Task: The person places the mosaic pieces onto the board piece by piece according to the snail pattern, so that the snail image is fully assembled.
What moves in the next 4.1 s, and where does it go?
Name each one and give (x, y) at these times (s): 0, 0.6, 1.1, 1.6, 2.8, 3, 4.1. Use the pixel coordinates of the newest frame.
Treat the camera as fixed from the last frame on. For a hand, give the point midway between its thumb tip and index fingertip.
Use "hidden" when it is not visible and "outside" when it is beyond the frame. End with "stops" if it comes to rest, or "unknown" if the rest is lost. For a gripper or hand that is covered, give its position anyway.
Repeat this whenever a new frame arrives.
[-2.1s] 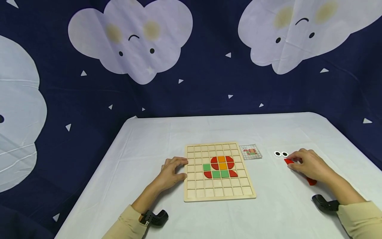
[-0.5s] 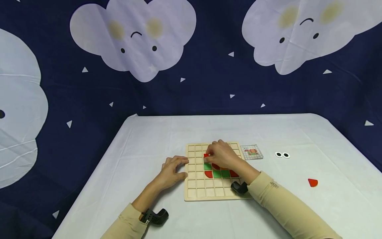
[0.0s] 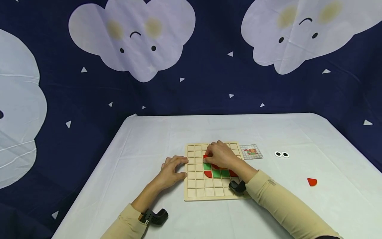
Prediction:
red quarter-circle mosaic piece: (312, 182) (312, 182) (312, 182) hidden (304, 181) (305, 181) (269, 167)
right hand: (206, 160) (206, 159) (236, 156) (289, 166) (302, 183) (303, 183) (272, 168)

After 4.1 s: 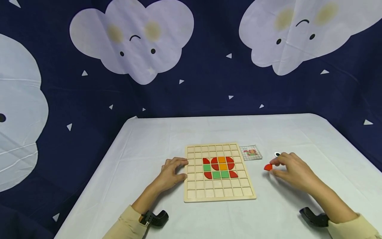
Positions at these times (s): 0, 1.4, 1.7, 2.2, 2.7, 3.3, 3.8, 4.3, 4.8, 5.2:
red quarter-circle mosaic piece: (269, 167) (198, 159) stops
right hand: (272, 168) (200, 160) (200, 161) (200, 162) (201, 161) (245, 148) (280, 152) (285, 155) (286, 156) (280, 153)

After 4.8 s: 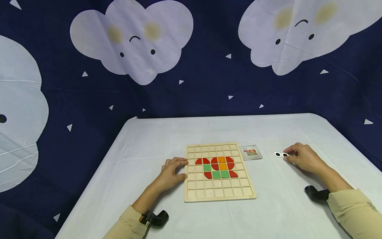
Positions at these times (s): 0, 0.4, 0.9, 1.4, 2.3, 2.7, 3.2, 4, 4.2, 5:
round black-and-white eye piece: (285, 155) (279, 152) (246, 150) (213, 151) (205, 153) stops
right hand: (285, 155) (280, 152) (247, 151) (214, 153) (205, 155) (205, 155) (212, 150) (265, 149) (272, 151) (277, 155)

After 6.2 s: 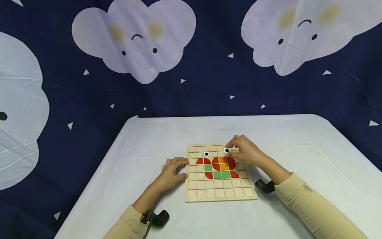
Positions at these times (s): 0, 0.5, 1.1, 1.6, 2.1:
round black-and-white eye piece: (227, 151) (204, 152) (199, 153) (199, 154) hidden
right hand: (227, 152) (203, 153) (198, 155) (199, 155) unknown

